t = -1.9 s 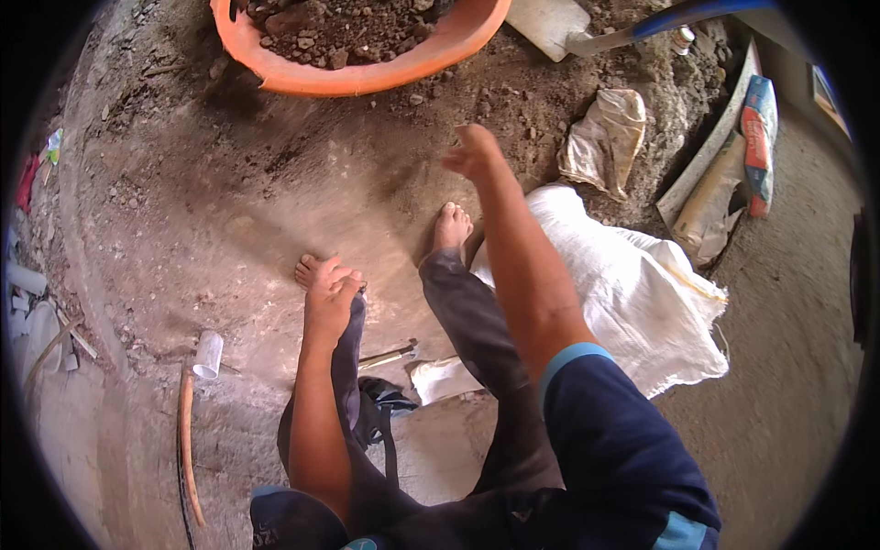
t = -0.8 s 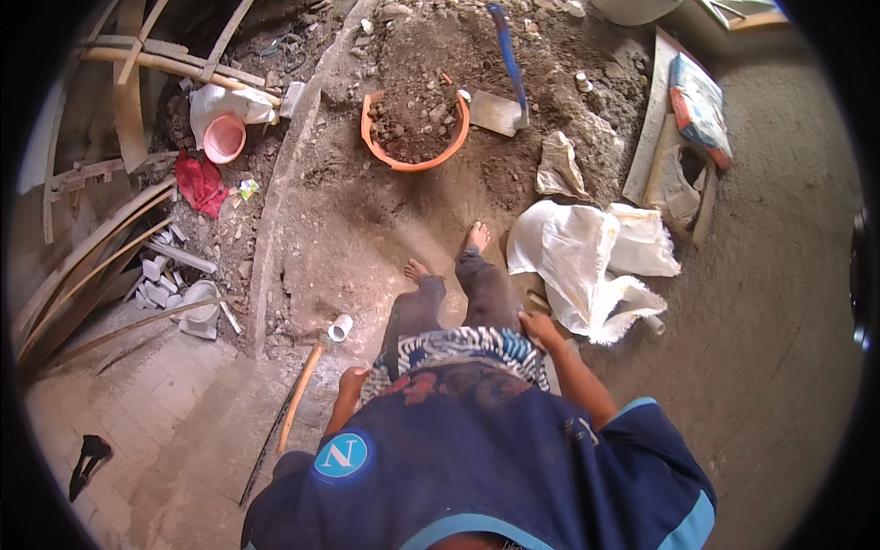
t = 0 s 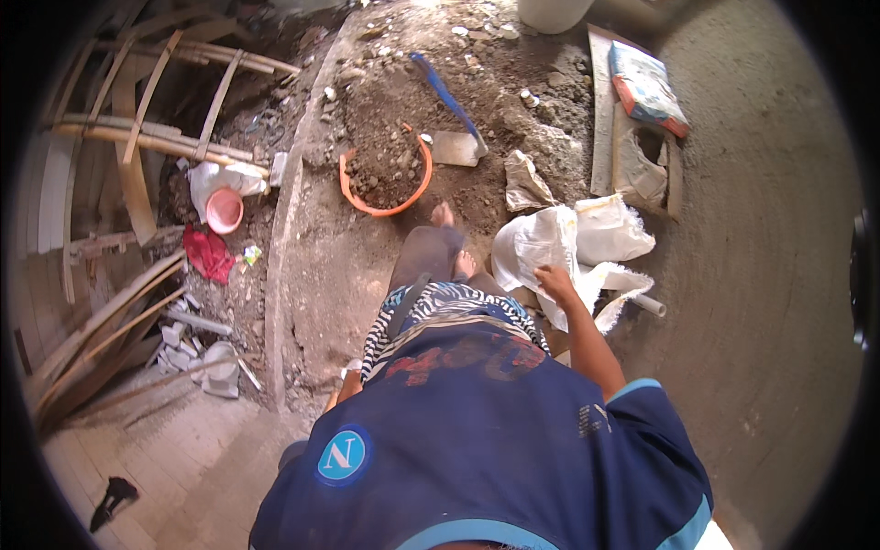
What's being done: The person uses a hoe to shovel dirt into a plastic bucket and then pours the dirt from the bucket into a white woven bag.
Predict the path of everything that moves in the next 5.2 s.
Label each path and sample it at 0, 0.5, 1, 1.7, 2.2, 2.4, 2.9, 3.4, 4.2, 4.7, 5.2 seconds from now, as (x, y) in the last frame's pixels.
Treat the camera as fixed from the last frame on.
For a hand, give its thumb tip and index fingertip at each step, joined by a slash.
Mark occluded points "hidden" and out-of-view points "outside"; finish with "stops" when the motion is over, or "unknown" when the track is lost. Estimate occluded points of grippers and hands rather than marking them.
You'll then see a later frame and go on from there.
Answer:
left hand: (365, 362)/(368, 365) (336, 221)/(336, 221) (312, 263)/(309, 267) (337, 284)/(331, 280) (361, 307)/(351, 305) (394, 299)/(389, 304) (414, 320)/(400, 314) (403, 283)/(387, 291) (417, 231)/(401, 243) (419, 248)/(408, 247) (438, 249)/(429, 244)
right hand: (536, 270)/(538, 270) (534, 377)/(533, 374) (430, 377)/(427, 381) (483, 348)/(484, 348) (497, 401)/(494, 404) (516, 409)/(510, 405) (481, 416)/(479, 415) (520, 396)/(518, 393) (538, 375)/(538, 375) (533, 356)/(533, 357) (528, 344)/(528, 344)

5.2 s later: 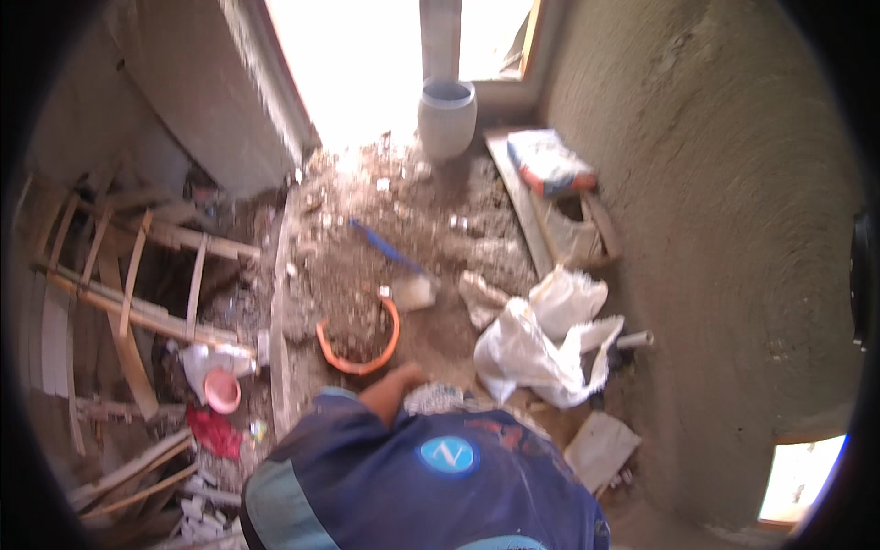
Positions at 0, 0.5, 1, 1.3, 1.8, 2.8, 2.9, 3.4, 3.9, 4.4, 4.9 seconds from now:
left hand: (429, 379)/(421, 377) (427, 400)/(413, 405) (419, 388)/(408, 391) (430, 372)/(421, 372) (424, 396)/(414, 404) (397, 382)/(393, 382) (400, 376)/(397, 377) (410, 390)/(410, 387) (413, 410)/(403, 410) (403, 386)/(402, 384) (416, 375)/(413, 375)
right hand: (542, 430)/(543, 430) (552, 450)/(553, 451) (545, 450)/(546, 451) (542, 451)/(543, 452) (544, 449)/(544, 449) (527, 461)/(523, 469) (520, 465)/(517, 470) (530, 471)/(532, 476) (549, 455)/(549, 462) (533, 467)/(534, 464) (508, 493)/(506, 497)

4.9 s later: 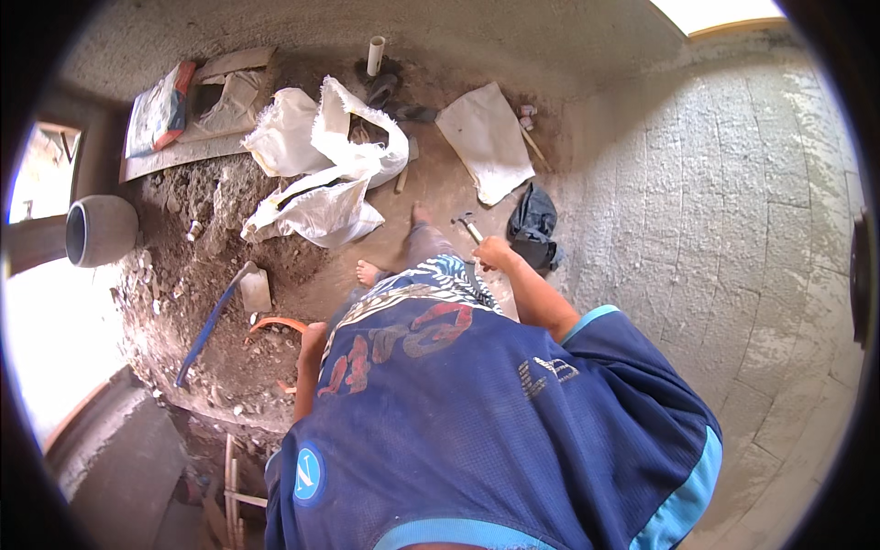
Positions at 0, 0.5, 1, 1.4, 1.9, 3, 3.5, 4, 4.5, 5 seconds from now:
empty white woven bag: (485, 140) (485, 140) (485, 140) (485, 140) (478, 143) (497, 128) (431, 220) (392, 325) (333, 452) (348, 415)
left hand: (326, 330)/(325, 333) (351, 310)/(349, 318) (430, 269)/(398, 261) (408, 254)/(381, 240) (401, 249)/(375, 238) (460, 106)/(474, 121) (397, 260)/(363, 241) (363, 325)/(344, 310) (300, 453)/(279, 444) (375, 449)/(365, 424)
right hand: (477, 262)/(481, 263) (484, 246)/(490, 252) (475, 229)/(482, 234) (482, 220)/(486, 225) (477, 182)/(477, 185) (518, 123)/(536, 88) (464, 121)/(447, 133) (367, 295)/(334, 282) (314, 395)/(273, 344) (308, 279)/(290, 277)

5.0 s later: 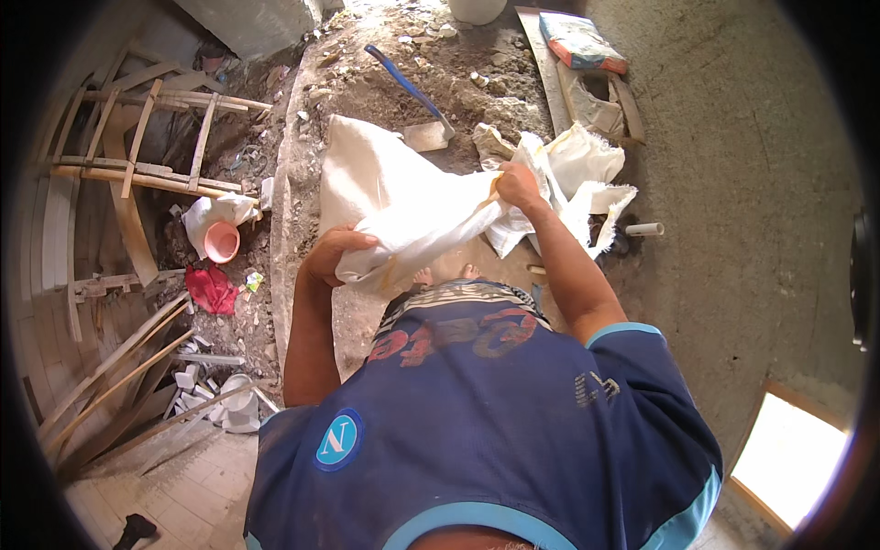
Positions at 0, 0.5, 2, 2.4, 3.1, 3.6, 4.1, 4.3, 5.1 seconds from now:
empty white woven bag: (401, 206) (435, 228) (481, 230) (476, 236) (401, 200) (415, 184) (432, 162) (463, 147) (519, 125)
left hand: (366, 231)/(388, 225) (391, 196)/(407, 182) (454, 235)/(424, 183) (444, 220)/(444, 214) (351, 158)/(362, 157) (373, 112)/(381, 125) (423, 90)/(423, 93) (430, 74)/(426, 62) (366, 82)/(363, 84)
right hand: (500, 183)/(498, 167) (456, 167)/(454, 147) (517, 193)/(518, 198) (525, 190)/(534, 178) (437, 145)/(462, 130) (470, 171)/(480, 156) (476, 100)/(477, 96) (515, 80)/(512, 76) (541, 131)/(551, 124)

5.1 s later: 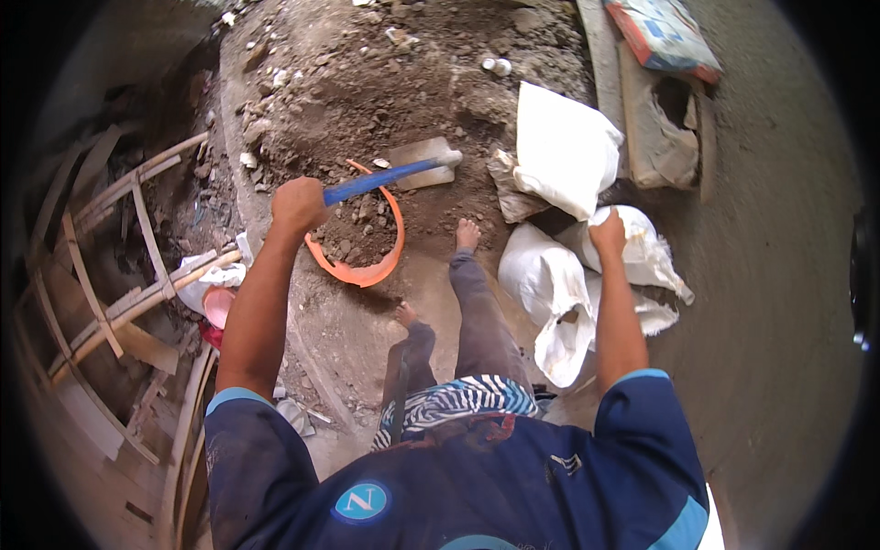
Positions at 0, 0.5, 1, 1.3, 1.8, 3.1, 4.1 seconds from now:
blue-handled hoe: (378, 180) (339, 214) (407, 233) (342, 165) (336, 215) (342, 202) (302, 173)
left hand: (316, 205)/(312, 202) (287, 282)/(277, 274) (384, 344)/(379, 344) (356, 281)/(355, 278) (382, 309)/(385, 311) (379, 288)/(380, 291) (351, 242)/(353, 239)
right hand: (594, 223)/(611, 206) (391, 195)/(397, 208) (372, 221)/(378, 218) (275, 160)/(285, 155) (297, 207)/(303, 198) (298, 193)/(305, 191) (248, 183)/(251, 180)

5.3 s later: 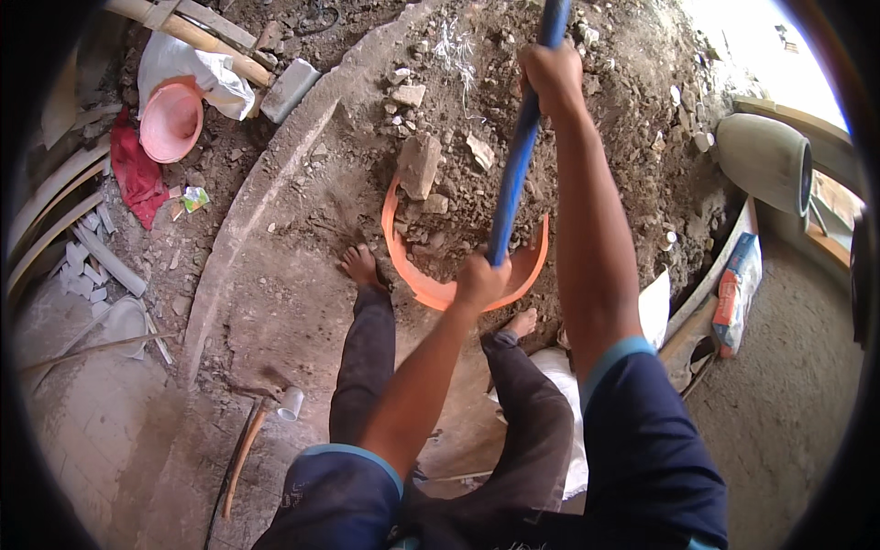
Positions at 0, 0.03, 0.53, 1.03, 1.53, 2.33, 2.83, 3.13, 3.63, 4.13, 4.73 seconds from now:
blue-handled hoe: (528, 121) (518, 111) (502, 269) (472, 179) (467, 302) (479, 336) (634, 172) (541, 191) (471, 322) (595, 275) (574, 164)
left hand: (507, 253)/(495, 263) (508, 263)/(499, 271) (514, 435)/(512, 434) (507, 335)/(507, 345) (517, 452)/(516, 444) (461, 516)/(460, 511) (560, 327)/(548, 324) (507, 368)/(494, 369) (418, 491)/(416, 482) (467, 414)/(459, 403) (528, 328)/(523, 327)
right hand: (523, 59)/(524, 59) (511, 68)/(513, 69) (491, 238)/(498, 233) (453, 145)/(456, 142) (448, 249)/(452, 251) (467, 326)/(474, 318) (647, 125)/(645, 129) (544, 138)/(542, 146) (475, 280)/(476, 279) (608, 240)/(613, 237) (570, 134)/(587, 134)

